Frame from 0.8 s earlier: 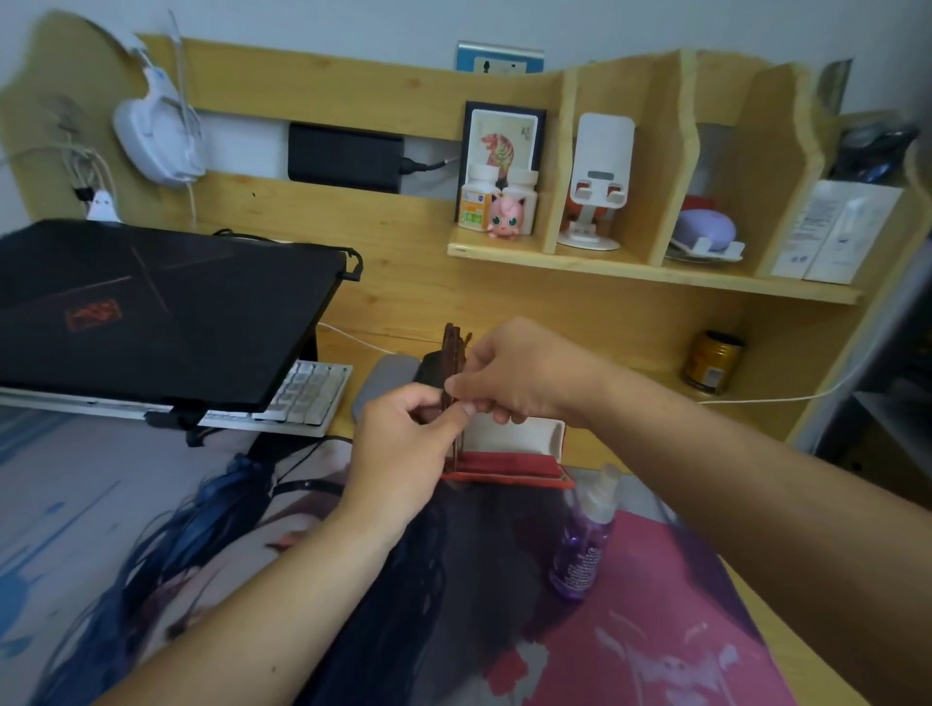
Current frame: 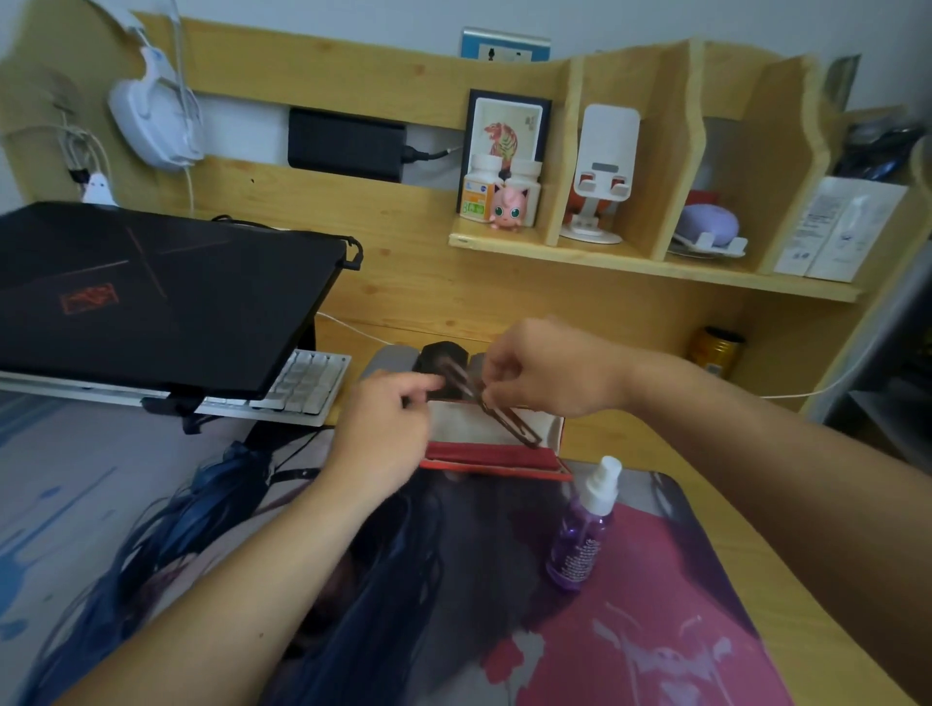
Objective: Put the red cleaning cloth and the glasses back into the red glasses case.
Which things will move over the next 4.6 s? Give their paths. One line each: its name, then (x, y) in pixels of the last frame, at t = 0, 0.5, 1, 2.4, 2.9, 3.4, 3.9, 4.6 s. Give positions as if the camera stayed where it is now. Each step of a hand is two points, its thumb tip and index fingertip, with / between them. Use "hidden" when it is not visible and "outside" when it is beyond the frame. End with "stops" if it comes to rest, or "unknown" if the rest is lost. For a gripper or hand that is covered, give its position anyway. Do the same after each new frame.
brown-framed glasses: (489, 403) (490, 456) (495, 463) (480, 464) (498, 477) (498, 477) hidden hidden
red glasses case: (492, 444) (490, 448) (492, 450) (482, 452) (498, 456) (499, 471) (496, 476) (579, 440)
left hand: (417, 391)/(445, 371) (418, 383)/(435, 381) (423, 398)/(446, 396) (425, 401)/(453, 400) (478, 432)/(476, 412) (467, 499)/(482, 418) (462, 497)/(481, 428) (409, 392)/(401, 379)
right hand: (482, 390)/(498, 400) (486, 447)/(509, 447) (497, 436)/(498, 438) (486, 458)/(481, 458) (561, 401)/(548, 393) (563, 458)/(543, 431) (548, 506)/(536, 455) (610, 432)/(578, 391)

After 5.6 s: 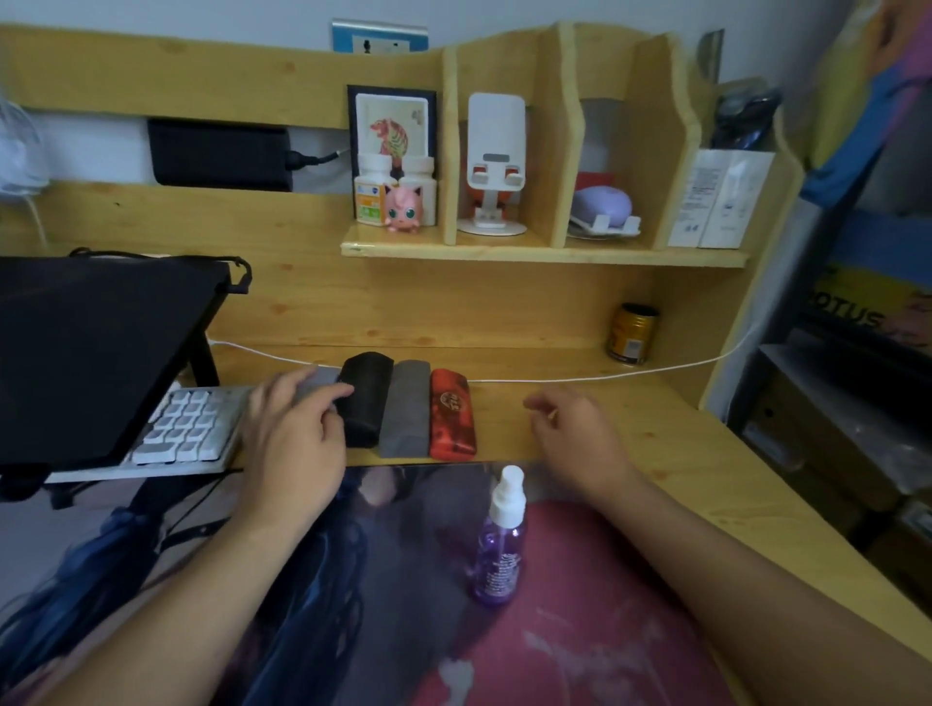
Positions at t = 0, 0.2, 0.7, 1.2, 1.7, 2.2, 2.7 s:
purple spray bottle: (501, 542) (501, 542) (522, 546) (494, 473) (487, 455) (631, 381) (591, 397)
left hand: (318, 413)/(345, 390) (419, 409)/(450, 405) (572, 575)/(574, 530) (518, 496)/(529, 486) (510, 477)/(514, 457) (484, 471)/(501, 465) (480, 475)/(497, 483)
right hand: (538, 415)/(525, 408) (612, 433)/(601, 397) (610, 427)/(590, 413) (551, 409)/(566, 395) (492, 465)/(510, 387) (620, 375)/(623, 364) (575, 418)/(588, 409)

